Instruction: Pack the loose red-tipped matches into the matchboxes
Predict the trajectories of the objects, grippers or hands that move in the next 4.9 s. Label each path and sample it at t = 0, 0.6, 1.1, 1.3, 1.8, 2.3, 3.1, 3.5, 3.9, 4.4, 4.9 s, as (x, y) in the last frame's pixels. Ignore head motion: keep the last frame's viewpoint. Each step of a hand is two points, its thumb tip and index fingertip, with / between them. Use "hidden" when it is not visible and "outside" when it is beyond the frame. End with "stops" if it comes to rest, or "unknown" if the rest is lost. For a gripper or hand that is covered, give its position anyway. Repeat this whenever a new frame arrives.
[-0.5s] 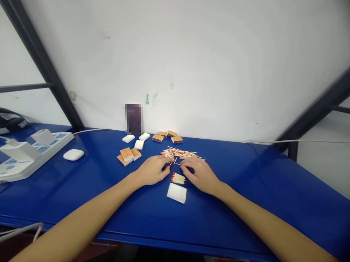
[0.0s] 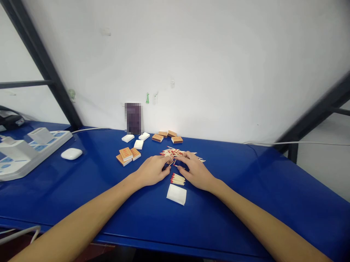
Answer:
left hand: (169, 166)/(171, 166) (168, 166)/(169, 170) (167, 158)/(169, 160) (166, 156)/(169, 157) (171, 163)/(178, 162) (167, 166)/(167, 167) (173, 166)/(175, 168) (167, 163)/(171, 164) (169, 165)/(174, 165) (174, 169)/(179, 158) (173, 172)/(179, 164)
right hand: (180, 166)/(174, 160) (183, 166)/(183, 169) (182, 167)/(182, 170) (184, 166)/(182, 169) (184, 167)/(182, 171) (185, 169)/(181, 167) (183, 168)/(180, 167) (182, 168)/(179, 169) (182, 168)/(180, 170) (182, 168)/(179, 167) (182, 166)/(182, 167)

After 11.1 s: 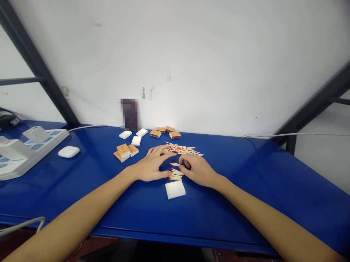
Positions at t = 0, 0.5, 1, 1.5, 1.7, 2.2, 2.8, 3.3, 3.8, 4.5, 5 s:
left hand: (171, 174)/(177, 155) (172, 174)/(177, 155) (175, 181)/(178, 156) (173, 181)/(178, 156) (174, 179)/(177, 156) (174, 180)/(173, 165) (173, 180)/(171, 167) (173, 180)/(173, 168) (173, 180)/(176, 161) (165, 160)/(171, 151) (165, 160)/(171, 154)
right hand: (182, 166)/(182, 167) (182, 166)/(183, 167) (181, 166)/(182, 167) (184, 166)/(183, 167) (185, 167)/(184, 168) (182, 165)/(184, 168) (182, 165)/(183, 168) (185, 167)/(183, 167) (182, 167)/(181, 169) (187, 158)/(181, 155) (187, 158)/(182, 157)

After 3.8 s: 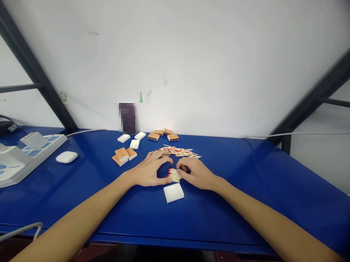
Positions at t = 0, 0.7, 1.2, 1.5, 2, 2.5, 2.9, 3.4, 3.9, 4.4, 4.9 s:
few red-tipped matches: hidden hidden (179, 160) (179, 159) (177, 164) (177, 164) (176, 164) (176, 164) (176, 164) (175, 165) (173, 165)
left hand: (172, 182)/(174, 164) (163, 163)/(169, 154) (164, 163)/(169, 157) (164, 163)/(170, 157) (165, 164)/(172, 159) (165, 165)/(172, 161) (166, 166)/(173, 161) (165, 165)/(171, 164) (166, 166)/(164, 166) (165, 161)/(164, 163) (169, 160)/(170, 162)
right hand: (180, 169)/(180, 172) (185, 161)/(180, 157) (185, 161)/(180, 159) (184, 161)/(182, 161) (182, 163)/(179, 164) (181, 164)/(177, 163) (181, 164)/(175, 162) (181, 164)/(175, 162) (181, 164)/(178, 163) (181, 165)/(180, 167) (174, 162)/(174, 165)

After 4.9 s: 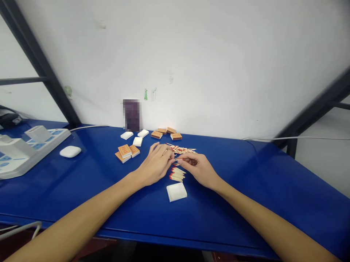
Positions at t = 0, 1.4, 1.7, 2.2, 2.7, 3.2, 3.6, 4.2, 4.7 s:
left hand: (173, 158)/(173, 160) (166, 157)/(167, 160) (166, 157)/(167, 159) (167, 160)/(170, 158) (174, 170)/(177, 162) (168, 159)/(172, 157) (167, 160)/(171, 156) (167, 161)/(170, 160) (169, 164)/(175, 163)
right hand: (178, 160)/(177, 164) (181, 162)/(176, 158) (183, 163)/(178, 161) (182, 164)/(183, 165) (182, 164)/(182, 169) (182, 162)/(179, 167) stops

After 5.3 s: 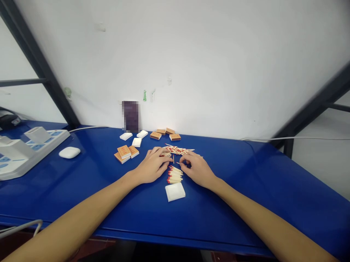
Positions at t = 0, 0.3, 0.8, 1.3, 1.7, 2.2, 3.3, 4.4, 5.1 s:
left hand: (169, 163)/(175, 162) (169, 165)/(177, 166) (172, 168)/(177, 158) (173, 168)/(180, 163) (167, 160)/(170, 154) (165, 160)/(170, 158) (167, 157)/(175, 155) (167, 155)/(174, 154) (170, 159)/(186, 149)
right hand: (182, 163)/(181, 166) (182, 162)/(185, 166) (185, 163)/(186, 167) (182, 163)/(183, 165) (185, 163)/(184, 166) (185, 163)/(184, 165) (184, 163)/(184, 165) (184, 163)/(184, 166) (177, 159)/(174, 159)

